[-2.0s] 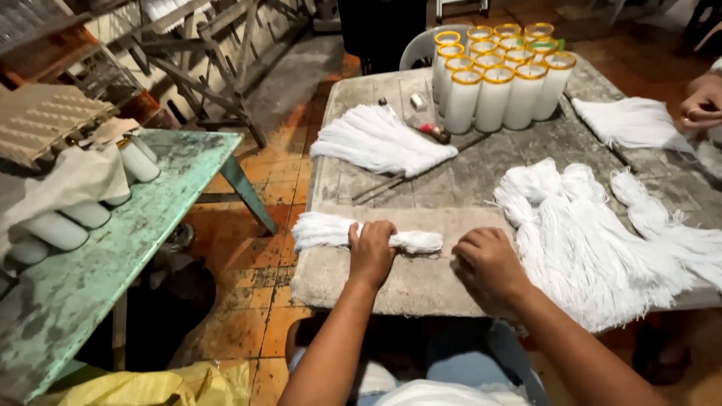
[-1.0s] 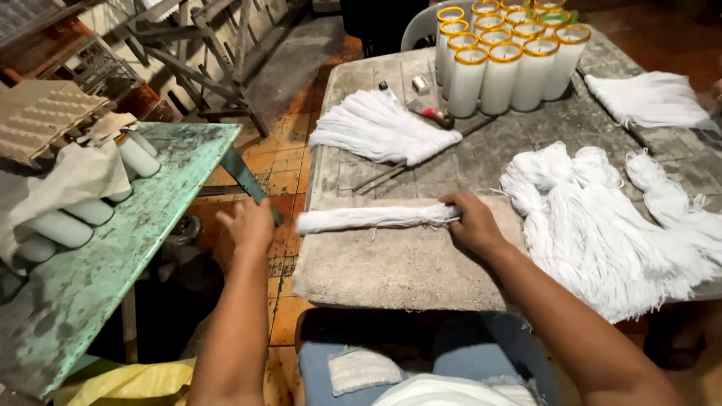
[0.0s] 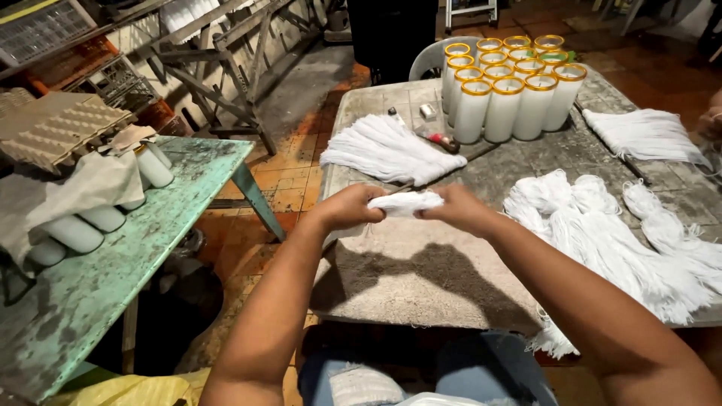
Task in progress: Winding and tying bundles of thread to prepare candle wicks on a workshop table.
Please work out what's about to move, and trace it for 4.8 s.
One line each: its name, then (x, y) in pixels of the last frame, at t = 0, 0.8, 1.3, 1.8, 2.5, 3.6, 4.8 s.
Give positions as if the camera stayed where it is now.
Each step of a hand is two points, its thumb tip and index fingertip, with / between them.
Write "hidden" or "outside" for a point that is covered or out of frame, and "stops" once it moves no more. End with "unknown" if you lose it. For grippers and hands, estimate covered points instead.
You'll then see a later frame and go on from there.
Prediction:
slim bundle of white wick threads: (389, 205) (392, 205) (386, 222) (374, 239) (380, 225) (392, 226) (396, 228)
left hand: (381, 222)/(384, 218) (393, 215)/(392, 217) (371, 250)/(371, 244) (350, 248)/(349, 235) (348, 223)/(354, 202) (430, 219)/(420, 204) (452, 243)/(443, 221)
right hand: (417, 223)/(419, 206) (443, 255)/(429, 201) (437, 235)/(426, 215) (416, 251)/(418, 234) (440, 241)/(433, 212) (472, 241)/(466, 213) (473, 246)/(474, 243)

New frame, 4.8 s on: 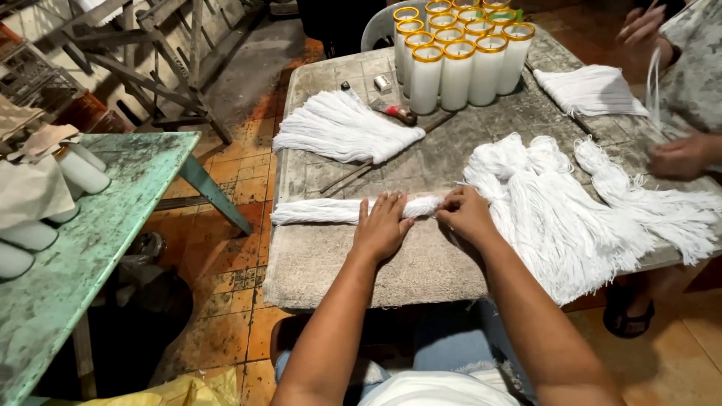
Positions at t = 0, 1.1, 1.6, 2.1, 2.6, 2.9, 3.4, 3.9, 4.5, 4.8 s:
loose white wick string: hidden hidden (445, 240) (444, 252) (443, 261) (429, 265) (436, 266) (442, 244) (414, 270) (421, 273)
left hand: (415, 218)/(405, 196) (448, 232)/(425, 185) (376, 244)/(375, 255) (426, 254)/(434, 254) (303, 254)/(304, 255) (322, 268)/(321, 268) (335, 274)/(334, 276) (338, 274)/(334, 274) (422, 249)/(431, 231) (427, 264)/(428, 262)
right hand: (438, 218)/(439, 215) (534, 191)/(525, 192) (498, 225)/(495, 225) (449, 226)/(446, 222) (512, 223)/(511, 225) (517, 221)/(513, 225) (514, 223)/(512, 229) (553, 219)/(558, 201) (418, 260)/(420, 219) (434, 263)/(444, 220)

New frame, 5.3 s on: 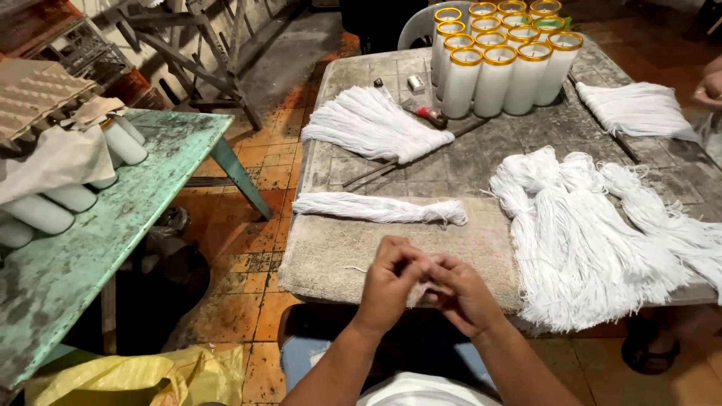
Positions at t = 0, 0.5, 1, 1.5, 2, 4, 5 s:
loose white wick string: (426, 271) (436, 270) (435, 264) (484, 271) (500, 183) (665, 154) (455, 254)
left hand: (430, 265)/(429, 267) (430, 275)/(429, 272) (430, 267)/(427, 268) (452, 291)/(457, 292) (436, 209)/(436, 202) (439, 214)/(439, 208) (425, 271)/(426, 260)
right hand: (427, 270)/(422, 266) (439, 267)/(436, 266) (452, 258)/(447, 265) (497, 273)/(515, 198) (488, 187)/(494, 181) (720, 83)/(669, 136) (478, 248)/(478, 250)

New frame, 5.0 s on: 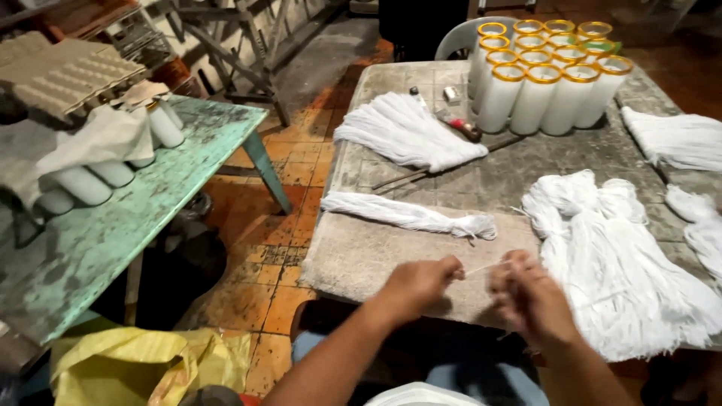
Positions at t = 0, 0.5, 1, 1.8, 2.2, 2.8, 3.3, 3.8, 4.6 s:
loose white wick string: (485, 268) (465, 275) (462, 270) (471, 271) (486, 269) (465, 272) (471, 271) (478, 299) (478, 272)
left hand: (453, 283)/(453, 271) (354, 242)/(353, 249) (350, 234)/(351, 233) (374, 263)/(372, 262) (372, 265)/(369, 264) (423, 252)/(432, 246) (471, 271)/(468, 271) (477, 297)/(482, 290) (470, 272)/(470, 272)
right hand: (511, 265)/(510, 267) (568, 268)/(567, 274) (573, 265)/(571, 269) (572, 265)/(569, 268) (608, 266)/(616, 258) (496, 273)/(501, 254) (481, 274)/(500, 247) (459, 286)/(452, 286) (476, 274)/(479, 270)

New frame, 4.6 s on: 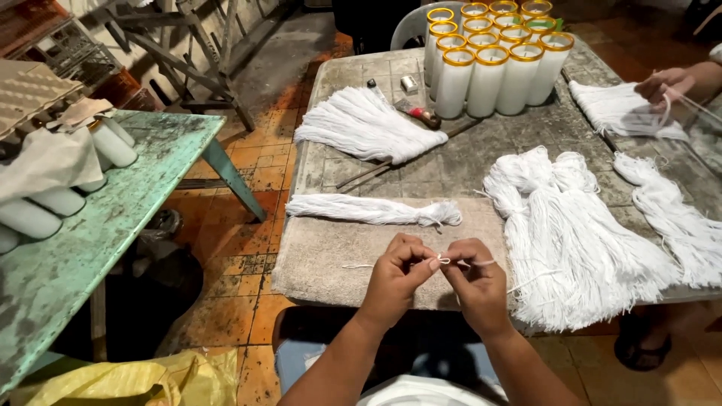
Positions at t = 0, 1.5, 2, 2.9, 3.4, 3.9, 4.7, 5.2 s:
loose white wick string: (444, 261) (520, 170) (478, 200) (469, 203) (509, 187) (580, 192) (461, 263) (446, 261)
left hand: (437, 262)/(437, 262) (429, 206)/(428, 198) (437, 217)/(433, 208) (439, 218)/(436, 209) (439, 218)/(434, 215) (446, 204)/(450, 195) (434, 260)/(435, 251) (337, 241)/(337, 246)
right hand: (443, 262)/(446, 259) (514, 169)/(519, 168) (454, 201)/(454, 196) (453, 209)/(451, 201) (495, 189)/(493, 184) (575, 206)/(569, 191) (496, 250)/(495, 243) (535, 242)/(534, 245)

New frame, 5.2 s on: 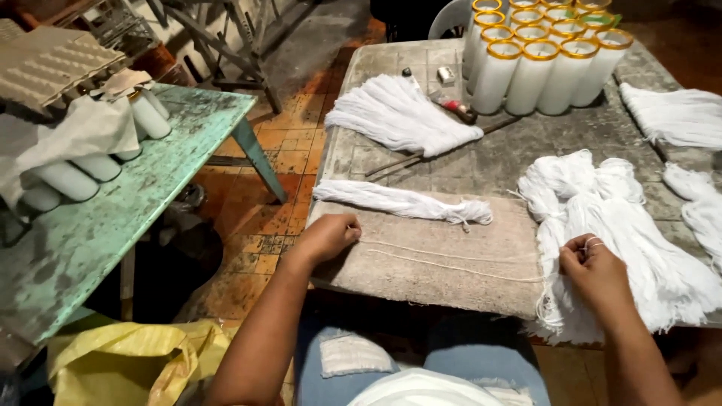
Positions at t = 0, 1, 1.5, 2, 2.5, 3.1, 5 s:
loose white wick string: (468, 263) (468, 261) (482, 244) (462, 255) (480, 262) (470, 255) (519, 177)
left hand: (358, 231)/(358, 237) (373, 246)/(370, 248) (371, 249)/(367, 248) (402, 233)/(407, 227) (473, 267)/(472, 261) (462, 255)/(460, 251) (443, 203)/(446, 196)
right hand: (564, 253)/(563, 256) (563, 249)/(562, 253) (616, 242)/(626, 224) (526, 253)/(541, 238) (481, 264)/(507, 227) (467, 264)/(466, 260) (508, 189)/(498, 176)

